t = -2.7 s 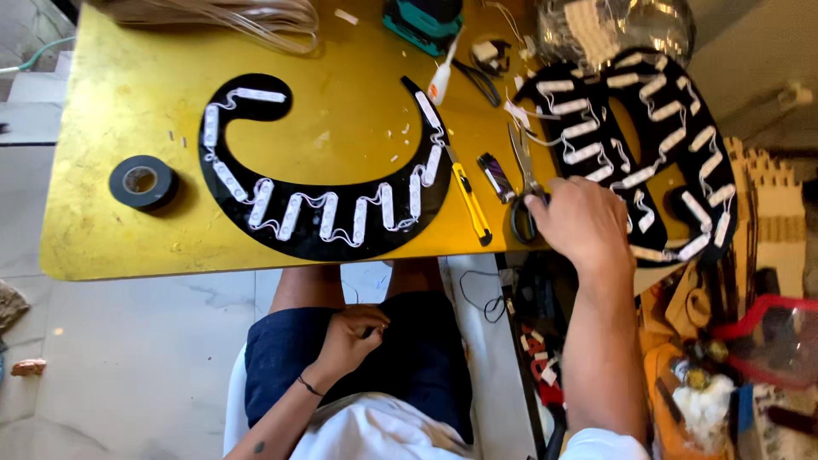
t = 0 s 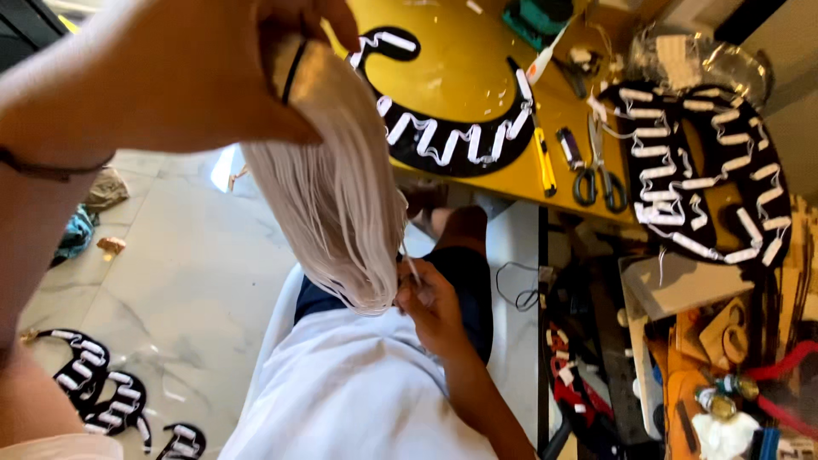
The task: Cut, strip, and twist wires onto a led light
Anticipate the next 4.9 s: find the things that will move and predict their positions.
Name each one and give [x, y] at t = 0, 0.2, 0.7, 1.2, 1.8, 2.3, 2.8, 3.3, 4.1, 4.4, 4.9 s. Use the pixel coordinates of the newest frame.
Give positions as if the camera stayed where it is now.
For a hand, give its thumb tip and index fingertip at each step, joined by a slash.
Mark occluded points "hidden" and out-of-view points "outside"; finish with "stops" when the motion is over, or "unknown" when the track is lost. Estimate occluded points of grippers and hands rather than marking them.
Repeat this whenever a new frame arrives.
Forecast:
bundle of white wire: hidden [329, 192] [374, 268] [380, 297] [401, 302] [419, 300] [408, 298] [394, 286] [400, 296] [385, 285] [392, 296]
right hand: [402, 291]/[397, 271] [414, 287]/[404, 274] [412, 259]/[404, 267] [405, 285]/[415, 305] [399, 276]/[398, 281] [412, 271]/[427, 277] [398, 269]/[417, 276] [391, 271]/[411, 271] [376, 254]/[374, 265] [387, 267]/[383, 274] [424, 127]/[402, 127]

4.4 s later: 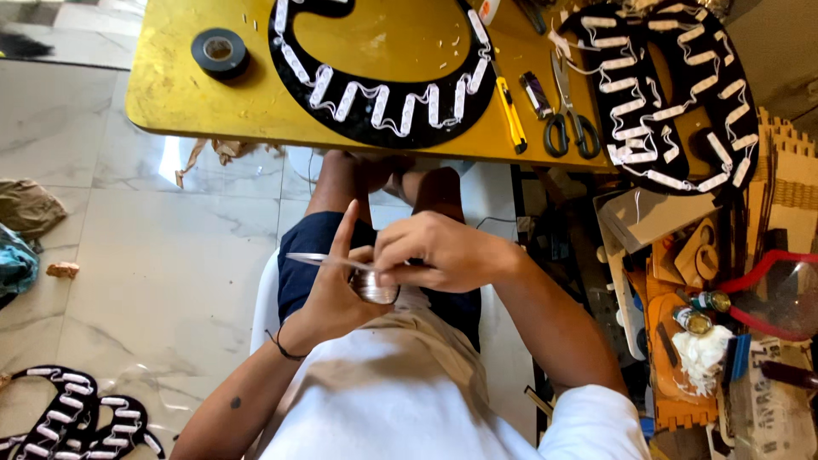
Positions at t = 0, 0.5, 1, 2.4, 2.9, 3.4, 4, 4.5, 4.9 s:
bundle of white wire: [377, 287] [388, 295] [360, 292] [240, 235] [275, 268] [275, 276] [290, 281] [315, 283] [315, 282]
left hand: [392, 307]/[352, 209] [402, 321]/[365, 210] [355, 314]/[340, 210] [207, 237]/[197, 191] [254, 275]/[233, 238] [251, 290]/[238, 250] [274, 294]/[274, 254] [302, 297]/[312, 260] [301, 296]/[314, 262]
right hand: [376, 277]/[374, 285] [391, 123]/[366, 124] [366, 324]/[365, 273] [440, 284]/[433, 299] [408, 296]/[392, 272] [364, 266]/[356, 254] [366, 275]/[357, 272] [358, 277]/[358, 260] [373, 266]/[371, 267]

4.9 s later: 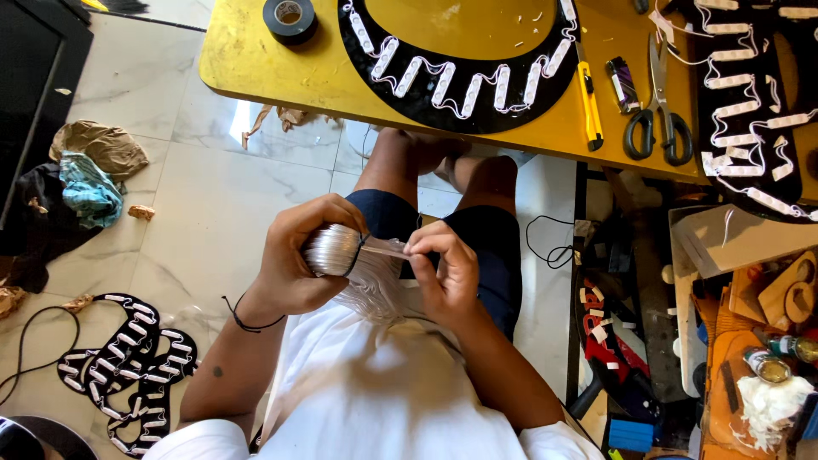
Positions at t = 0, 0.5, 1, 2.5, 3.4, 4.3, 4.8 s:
bundle of white wire: [354, 262] [371, 264] [385, 270] [377, 265] [384, 262] [380, 255] [375, 251]
left hand: [339, 273]/[355, 242] [365, 267]/[379, 243] [381, 262]/[397, 238] [396, 249]/[403, 217] [386, 255]/[393, 227] [373, 236]/[375, 228] [371, 237]/[382, 218]
right hand: [414, 254]/[412, 254] [414, 263]/[411, 259] [397, 261]/[395, 237] [385, 289]/[357, 217] [495, 199]/[483, 201] [619, 287]/[744, 247] unknown

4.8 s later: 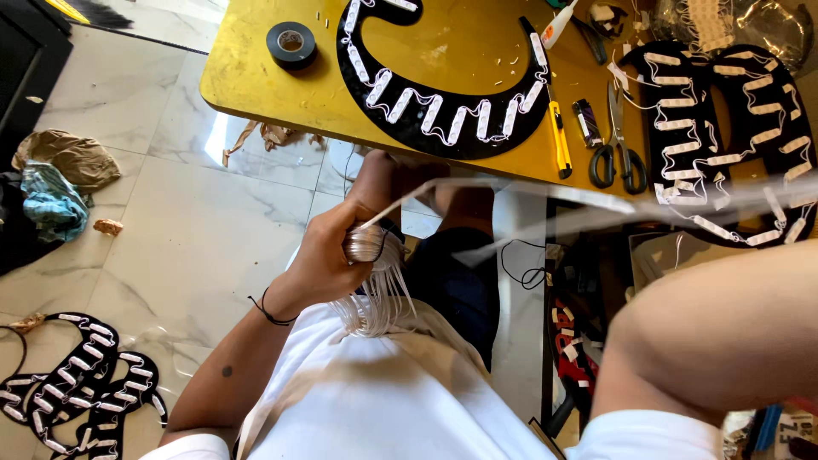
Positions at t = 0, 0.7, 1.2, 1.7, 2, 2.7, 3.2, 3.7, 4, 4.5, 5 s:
bundle of white wire: [372, 262] [367, 260] [391, 266] [427, 242] [442, 234] [641, 141] [686, 95] [500, 119] [347, 147] outside outside
left hand: [368, 249]/[380, 231] [378, 237]/[385, 220] [411, 251]/[402, 198] [399, 245]/[418, 215] [420, 254]/[422, 192] [372, 243]/[361, 252] [433, 297]/[444, 290] [391, 259]/[369, 200] [363, 212]/[334, 170] unknown

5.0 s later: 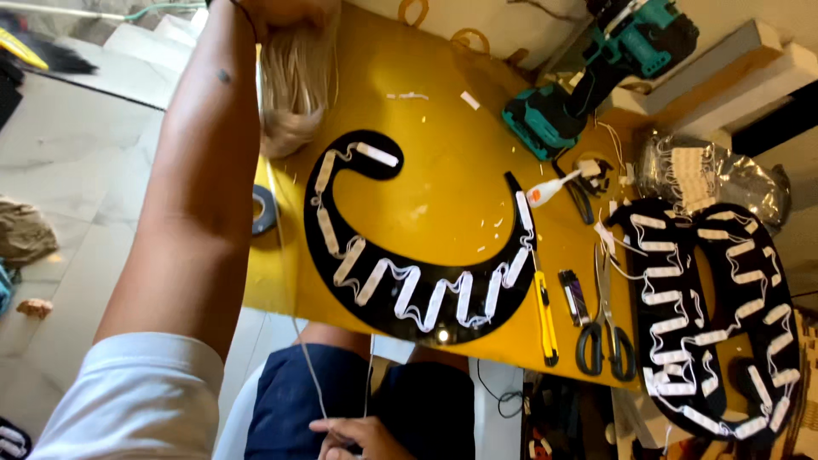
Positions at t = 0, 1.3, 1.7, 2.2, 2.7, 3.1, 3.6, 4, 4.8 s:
bundle of white wire: [297, 83] [267, 151] stops
black-handled scissors: [603, 319] [603, 319] [603, 319] [603, 319] [603, 319] [603, 319] [601, 319] [600, 318] outside
length of white wire: hidden hidden [340, 436] outside outside outside [415, 296] [423, 267] [400, 292]
left hand: [334, 8]/outside [298, 387]/[323, 389] [73, 293]/[79, 301] [315, 444]/[341, 404] [198, 382]/[193, 385] [345, 450]/outside [259, 355]/[266, 363] [260, 361]/[285, 348] [331, 390]/[334, 386]
right hand: [324, 450]/[311, 425] outside/[312, 403] [442, 446]/[432, 442] outside outside [397, 454]/[396, 457] [530, 258]/[524, 236] [588, 359]/[612, 333] outside/[456, 420]

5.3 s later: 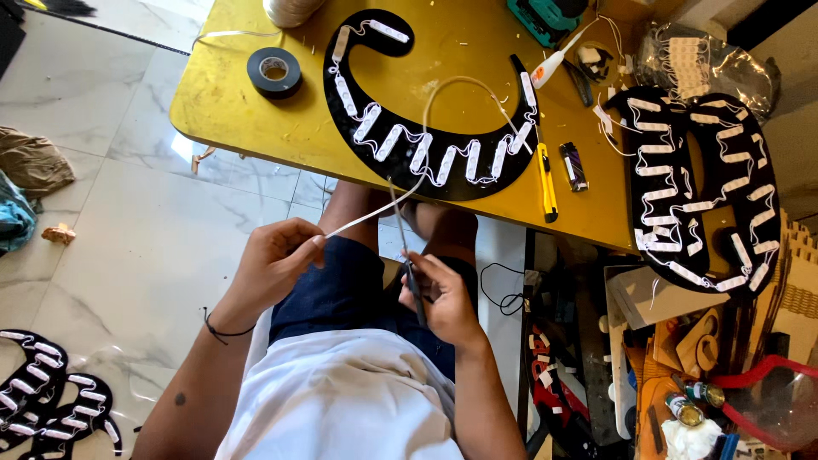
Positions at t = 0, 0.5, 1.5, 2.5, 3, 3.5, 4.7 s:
black-handled scissors: [408, 259] [366, 280] [359, 272] [393, 261] [408, 270] [422, 267] [433, 270]
length of white wire: [428, 109] [427, 101] [443, 94] [430, 106] [430, 106] [430, 106] [407, 119]
left hand: [324, 237]/[329, 245] [334, 245]/[344, 257] [339, 250]/[342, 260] [270, 129]/[274, 138] unknown
right hand: [397, 295]/[404, 253] [359, 308]/[362, 265] [364, 314]/[364, 268] [386, 305]/[387, 262] [391, 312]/[403, 272] [404, 304]/[414, 266] [410, 304]/[425, 269]

